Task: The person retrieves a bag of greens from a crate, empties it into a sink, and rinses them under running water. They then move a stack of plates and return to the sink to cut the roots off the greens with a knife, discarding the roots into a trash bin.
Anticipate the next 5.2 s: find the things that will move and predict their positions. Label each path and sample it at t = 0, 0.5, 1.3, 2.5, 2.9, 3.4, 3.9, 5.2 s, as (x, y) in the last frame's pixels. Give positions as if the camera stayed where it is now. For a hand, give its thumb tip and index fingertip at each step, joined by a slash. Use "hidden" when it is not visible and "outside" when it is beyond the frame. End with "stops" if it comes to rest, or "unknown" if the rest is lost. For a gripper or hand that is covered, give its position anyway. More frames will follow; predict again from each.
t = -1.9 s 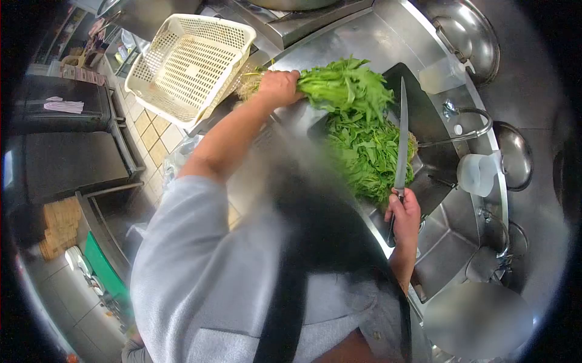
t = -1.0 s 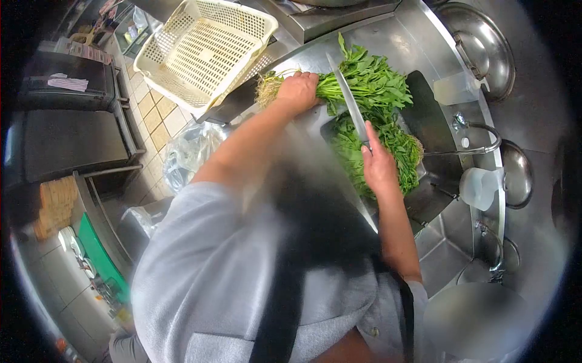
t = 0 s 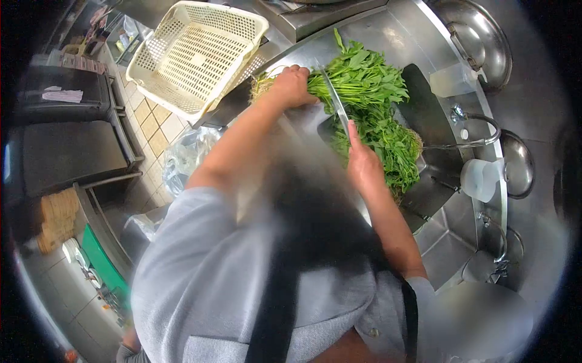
large kitchen knife with black handle: (338, 107) (338, 107) (324, 80) (324, 87) (325, 88) (331, 92) (412, 150) (423, 236)
bunch of leafy greens: (350, 82) (351, 80) (353, 80) (345, 79) (345, 79) (345, 79) (372, 79) (401, 43)
root end of greens bunch: (267, 86) (263, 86) (271, 91) (260, 102) (189, 152) hidden hidden hidden
left hand: (313, 97)/(305, 72) (314, 101)/(295, 73) (358, 100)/(349, 62) (286, 101)/(280, 88) (199, 162)/(186, 150) (216, 147)/(212, 147) (341, 98)/(349, 60) (403, 161)/(409, 157)
right hand: (355, 151)/(353, 120) (354, 150)/(353, 120) (348, 142)/(344, 109) (341, 127)/(338, 96) (339, 126)/(337, 96) (343, 130)/(346, 98) (402, 196)/(418, 174) (401, 260)/(419, 251)

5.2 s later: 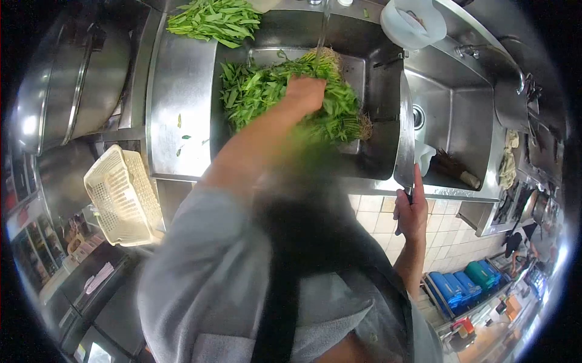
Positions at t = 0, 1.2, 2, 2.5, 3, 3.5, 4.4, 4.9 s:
large kitchen knife with black handle: (406, 145) (419, 161) (410, 120) (318, 116) (223, 131) (197, 142) (196, 136) (202, 129)
bunch of leafy greens: (286, 82) (314, 85) (191, 38) (167, 121) (164, 124) (159, 129) (156, 127) (157, 134)
root end of greens bunch: (323, 62) (330, 63) (127, 59) (140, 186) (138, 193) (144, 206) stops
left hand: (313, 95)/(319, 82) (310, 85)/(309, 62) (194, 78)/(168, 51) (189, 161)/(183, 154) (188, 145)/(161, 132) (190, 150)/(162, 145) (190, 151)/(172, 143) (191, 155)/(169, 147)
right hand: (400, 192)/(415, 164) (413, 203)/(428, 179) (410, 169)/(422, 137) (342, 168)/(343, 127) (267, 162)/(244, 130) (243, 151)/(208, 134) (233, 142)/(204, 128) (226, 133)/(200, 124)

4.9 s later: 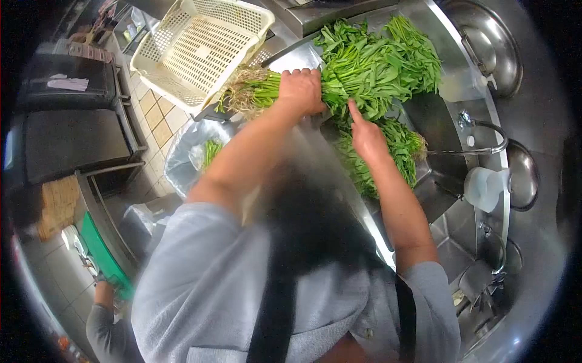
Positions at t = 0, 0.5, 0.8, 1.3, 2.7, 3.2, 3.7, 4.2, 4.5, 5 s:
large kitchen knife with black handle: (347, 102) (337, 91) (380, 97) (424, 167) (418, 219) (432, 214) (429, 233) (417, 259) (410, 264) (426, 251)
bunch of leafy greens: (356, 74) (342, 65) (342, 65) (375, 68) (419, 59) (418, 45) stops
bunch of leafy greens: hidden hidden hidden hidden (392, 133) (392, 133) (392, 133) (389, 128) (370, 126) (391, 152)
root end of greens bunch: (255, 90) (193, 163) (198, 161) stops
root end of greens bunch: hidden hidden hidden hidden (415, 148) (415, 148) (415, 148) (415, 154) (409, 146) (436, 168)
left hand: (319, 103)/(309, 76) (220, 156)/(201, 134) (279, 134)/(248, 86) (354, 94)/(353, 51) (412, 31)/(416, 20) (367, 150)/(379, 129) (371, 163)/(384, 144) (420, 164)/(426, 147) (402, 148)/(402, 129) (421, 164)/(436, 145)
right hand: (357, 125)/(351, 98) (355, 128)/(354, 98) (382, 143)/(394, 114) (407, 201)/(428, 183) (393, 250)/(413, 237) (411, 247)/(429, 233) (409, 260)/(426, 248) (395, 281)/(410, 273) (385, 286)/(402, 278) (402, 274)/(419, 265)

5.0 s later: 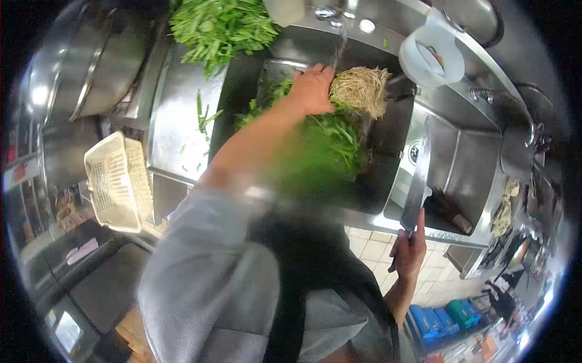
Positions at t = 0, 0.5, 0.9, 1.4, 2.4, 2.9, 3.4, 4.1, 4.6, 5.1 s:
large kitchen knife with black handle: (417, 186) (392, 138) (251, 134) (237, 128) (180, 141) (179, 143) (176, 145) (186, 139) (196, 139) (195, 133)
bunch of leafy greens: (305, 118) (215, 65) (198, 108) (209, 101) (171, 100) (169, 105) (166, 107) (167, 110) (165, 112) (161, 117)
root end of greens bunch: (355, 91) (118, 97) (152, 169) (153, 169) (152, 184) (151, 186) (150, 187) (148, 188) (147, 190) (143, 193)
left hand: (330, 105)/(329, 71) (152, 89)/(142, 83) (165, 153)/(178, 146) (194, 154)/(177, 132) (183, 148)/(160, 144) (182, 154)/(162, 145) (180, 154)/(163, 145) (180, 154)/(163, 144) (180, 156)/(163, 144) (170, 179)/(151, 169)
right hand: (402, 233)/(420, 209) (386, 200)/(405, 164) (289, 190)/(283, 149) (272, 185)/(266, 141) (222, 155)/(189, 137) (220, 154)/(185, 139) (216, 157)/(182, 142) (212, 145)/(187, 131) (229, 149)/(201, 135) (235, 141)/(209, 128)

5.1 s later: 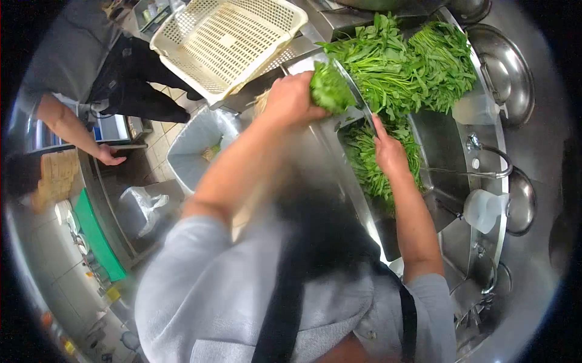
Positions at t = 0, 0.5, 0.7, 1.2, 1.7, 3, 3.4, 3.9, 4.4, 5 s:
large kitchen knife with black handle: (359, 100) (374, 125) (402, 139) (439, 188) (447, 207) (435, 228) (427, 268) (416, 277) (441, 272) (459, 212)
bunch of leafy greens: (379, 69) (379, 69) (379, 69) (389, 76) (403, 83) (412, 73) stops
bunch of leafy greens: hidden (382, 165) (382, 165) (382, 165) (382, 165) (382, 165) (382, 165) (373, 162) (407, 179) (385, 114)
root end of greens bunch: (314, 93) (213, 134) (217, 148) stops
root end of greens bunch: hidden hidden hidden hidden hidden (396, 208) (396, 208) (391, 209) (442, 207) (328, 58)
left hand: (324, 107)/(314, 78) (213, 144)/(199, 124) (272, 132)/(259, 109) (374, 98)/(372, 49) (362, 94)/(378, 62) (429, 129)/(454, 113) (417, 173)/(422, 165) (389, 201)/(394, 195) (424, 203)/(446, 181) (358, 82)/(350, 65)
right hand: (377, 139)/(375, 113) (387, 163)/(391, 135) (401, 184)/(413, 159) (417, 223)/(438, 207) (423, 236)/(444, 225) (411, 251)/(428, 244) (402, 285)/(420, 281) (393, 291)/(409, 289) (416, 287)/(431, 283) (429, 245)/(452, 233)

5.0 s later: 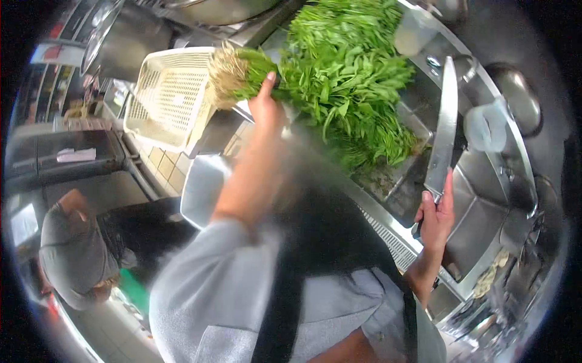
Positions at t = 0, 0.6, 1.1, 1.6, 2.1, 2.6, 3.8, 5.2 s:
large kitchen knife with black handle: (443, 141) (376, 112) (362, 83) (300, 73) (299, 85) (295, 84) (311, 94) (423, 146)
bunch of leafy greens: (332, 89) (317, 84) (293, 49) (301, 50) (301, 49) (303, 51) (288, 64) (306, 43)
root end of greens bunch: (238, 74) (229, 87) (213, 104) (232, 122) (236, 121) (237, 121) (227, 134) (212, 190)
left hand: (273, 77)/(263, 68) (272, 100)/(273, 67) (269, 92)/(244, 67) (275, 104)/(255, 89) (262, 95)/(257, 87) (265, 96)/(260, 89) (266, 115)/(246, 97) (304, 71)/(270, 44)
right hand: (427, 193)/(448, 168) (377, 168)/(393, 134) (372, 146)/(385, 107) (328, 100)/(318, 72) (335, 104)/(314, 77) (333, 103)/(311, 81) (331, 113)/(311, 91) (413, 189)/(429, 164)

